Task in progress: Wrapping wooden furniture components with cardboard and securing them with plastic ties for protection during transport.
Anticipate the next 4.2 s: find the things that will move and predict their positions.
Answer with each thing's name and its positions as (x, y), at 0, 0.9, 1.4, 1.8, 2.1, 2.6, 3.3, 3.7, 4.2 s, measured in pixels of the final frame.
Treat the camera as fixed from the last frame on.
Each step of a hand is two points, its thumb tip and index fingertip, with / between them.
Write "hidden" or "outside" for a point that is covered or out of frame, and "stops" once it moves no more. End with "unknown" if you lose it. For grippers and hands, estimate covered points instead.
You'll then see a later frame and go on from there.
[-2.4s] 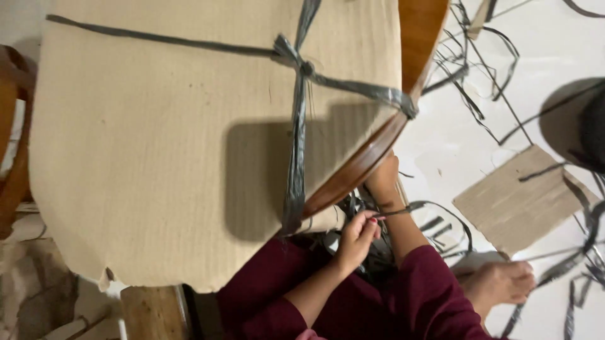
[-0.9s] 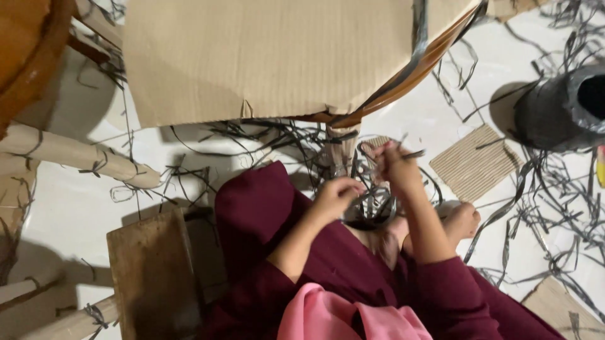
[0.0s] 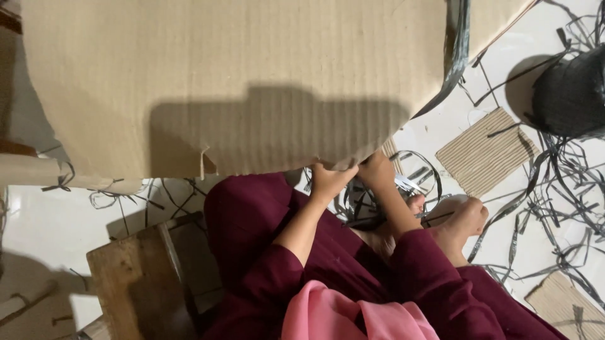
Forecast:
wooden chair with cardboard-covered seat: (255, 71) (232, 54) (234, 50) (257, 14) outside outside outside outside outside
black plastic tie: hidden hidden hidden hidden hidden hidden (386, 75) (382, 90) (406, 126)
left hand: (360, 162)/(344, 152) (341, 153)/(340, 146) (344, 153)/(335, 131) (315, 149)/(302, 125) (294, 145)/(273, 121) (281, 147)/(256, 128) (320, 184)/(280, 168) (275, 157)/(247, 151) (271, 148)/(246, 145)
right hand: (351, 160)/(366, 153) (340, 217)/(342, 208) (326, 216)/(331, 213) (315, 173)/(320, 174) (293, 176)/(297, 174) (332, 157)/(326, 151) (355, 89)/(379, 71) (367, 79)/(378, 61) (380, 135)/(404, 126)

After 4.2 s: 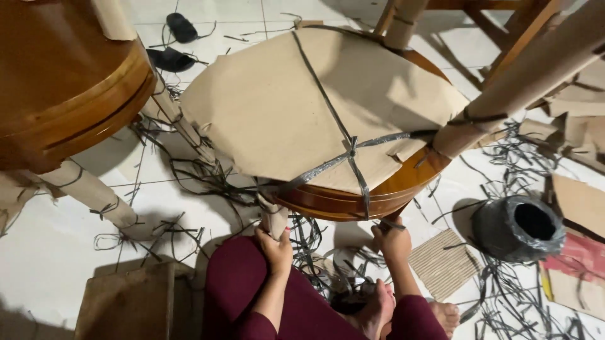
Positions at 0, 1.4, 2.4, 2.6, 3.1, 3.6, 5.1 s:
wooden chair with cardboard-covered seat: (326, 118) (325, 148) stops
black plastic tie: (392, 225) (375, 249) (389, 285) (419, 303) outside outside hidden
left hand: (288, 229)/(268, 223) (329, 246)/(323, 224) (382, 303)/(383, 288) (414, 318)/(419, 314) outside outside outside
right hand: (374, 229)/(390, 224) (385, 251)/(388, 250) (401, 293)/(397, 288) (431, 323)/(428, 319) outside outside outside

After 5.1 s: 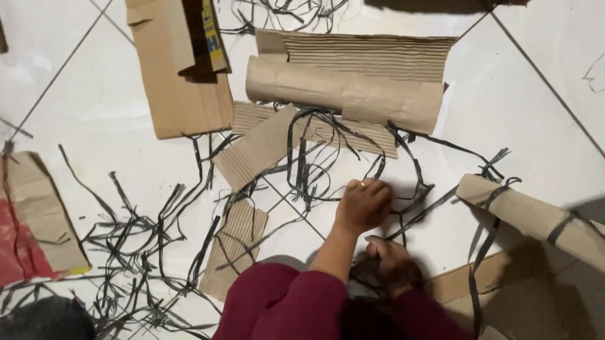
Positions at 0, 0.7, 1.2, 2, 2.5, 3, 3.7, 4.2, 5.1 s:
rolled corrugated cardboard sheet: (348, 83) (279, 143) (269, 153) (340, 154) (458, 195) outside (265, 327) outside outside
black plastic tie: hidden (337, 163) (333, 201) (394, 235) (477, 309) outside outside outside outside
left hand: (386, 195)/(387, 193) (340, 239)/(338, 240) (337, 239)/(337, 242) (381, 257)/(378, 249) outside outside outside outside outside
right hand: (372, 253)/(368, 242) (326, 180)/(339, 152) (312, 208)/(336, 177) (379, 216)/(392, 224) (455, 293)/(472, 304) outside outside outside outside

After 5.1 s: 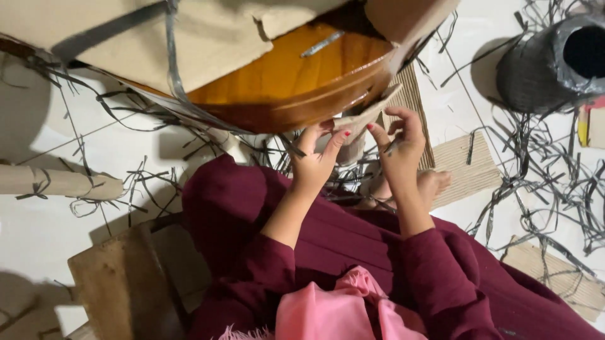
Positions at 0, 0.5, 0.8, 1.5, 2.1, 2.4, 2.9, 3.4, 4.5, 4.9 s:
rolled corrugated cardboard sheet: (357, 132) (364, 120) (367, 124) stops
black plastic tie: (389, 151) (373, 157) (374, 157) (370, 163) (366, 155) (375, 157) (376, 156) (380, 156) (336, 119) (333, 116)
left hand: (350, 131)/(336, 123) (351, 125)/(318, 108) (349, 145)/(360, 141) (368, 160)/(371, 157) (356, 147)/(365, 139) (371, 168)/(372, 148) (348, 148)/(351, 147) (313, 147)/(304, 136) (329, 127)/(307, 108) (331, 125)/(329, 125)
right hand: (369, 122)/(389, 109) (353, 139)/(381, 113) (376, 158)/(391, 120) (368, 175)/(375, 159) (382, 167)/(384, 155) (385, 165)/(385, 158) (403, 163)/(402, 160) (443, 175)/(442, 160) (411, 80)/(401, 77) (396, 85)/(387, 92)

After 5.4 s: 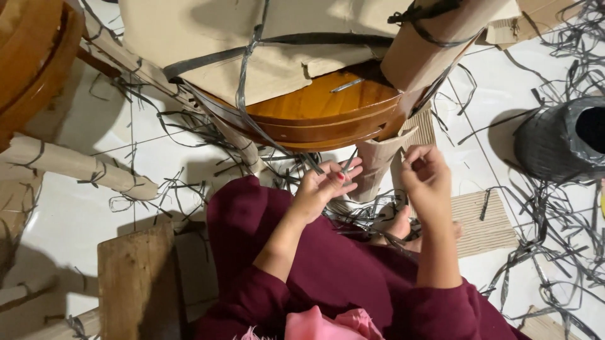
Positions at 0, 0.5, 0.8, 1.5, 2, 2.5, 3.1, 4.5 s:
rolled corrugated cardboard sheet: (378, 165) (377, 157) (379, 151) (377, 159) stops
black plastic tie: (350, 165) (343, 166) (374, 188) (383, 168) (400, 164) (365, 167) (370, 162) (359, 164)
left hand: (346, 171)/(345, 179) (331, 180)/(330, 182) (377, 187)/(376, 191) (377, 159)/(389, 157) (371, 185)/(389, 170) (373, 160)/(379, 165) (365, 152)/(358, 145) (344, 154)/(337, 155)
right hand: (401, 168)/(406, 163) (363, 153)/(381, 160) (359, 164)/(378, 162) (388, 170)/(388, 168) (363, 184)/(387, 168) (384, 168)/(382, 172) (376, 167)/(370, 168) (363, 177)/(364, 194)

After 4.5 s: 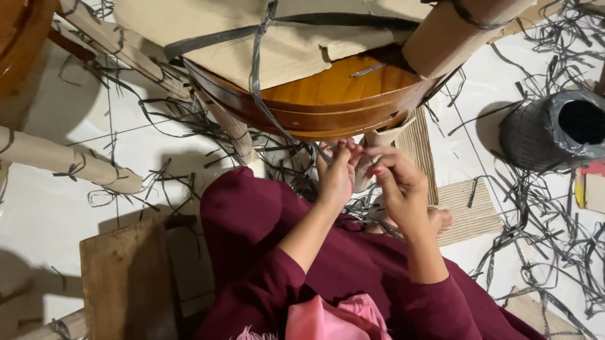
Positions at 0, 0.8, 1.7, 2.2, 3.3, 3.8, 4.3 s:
black plastic tie: (364, 151) (376, 146) (380, 146) (370, 145) (370, 155) (371, 156) (386, 149)
left hand: (345, 141)/(338, 143) (369, 146)/(366, 143) (380, 148)/(376, 148) (370, 153)/(366, 145) (368, 169)/(348, 139) (368, 162)/(368, 157) (353, 183)/(352, 176)
right hand: (372, 164)/(373, 182) (393, 154)/(393, 160) (385, 150)/(383, 154) (381, 146)/(375, 150) (376, 159)/(374, 161) (379, 160)/(373, 162) (408, 184)/(408, 174)

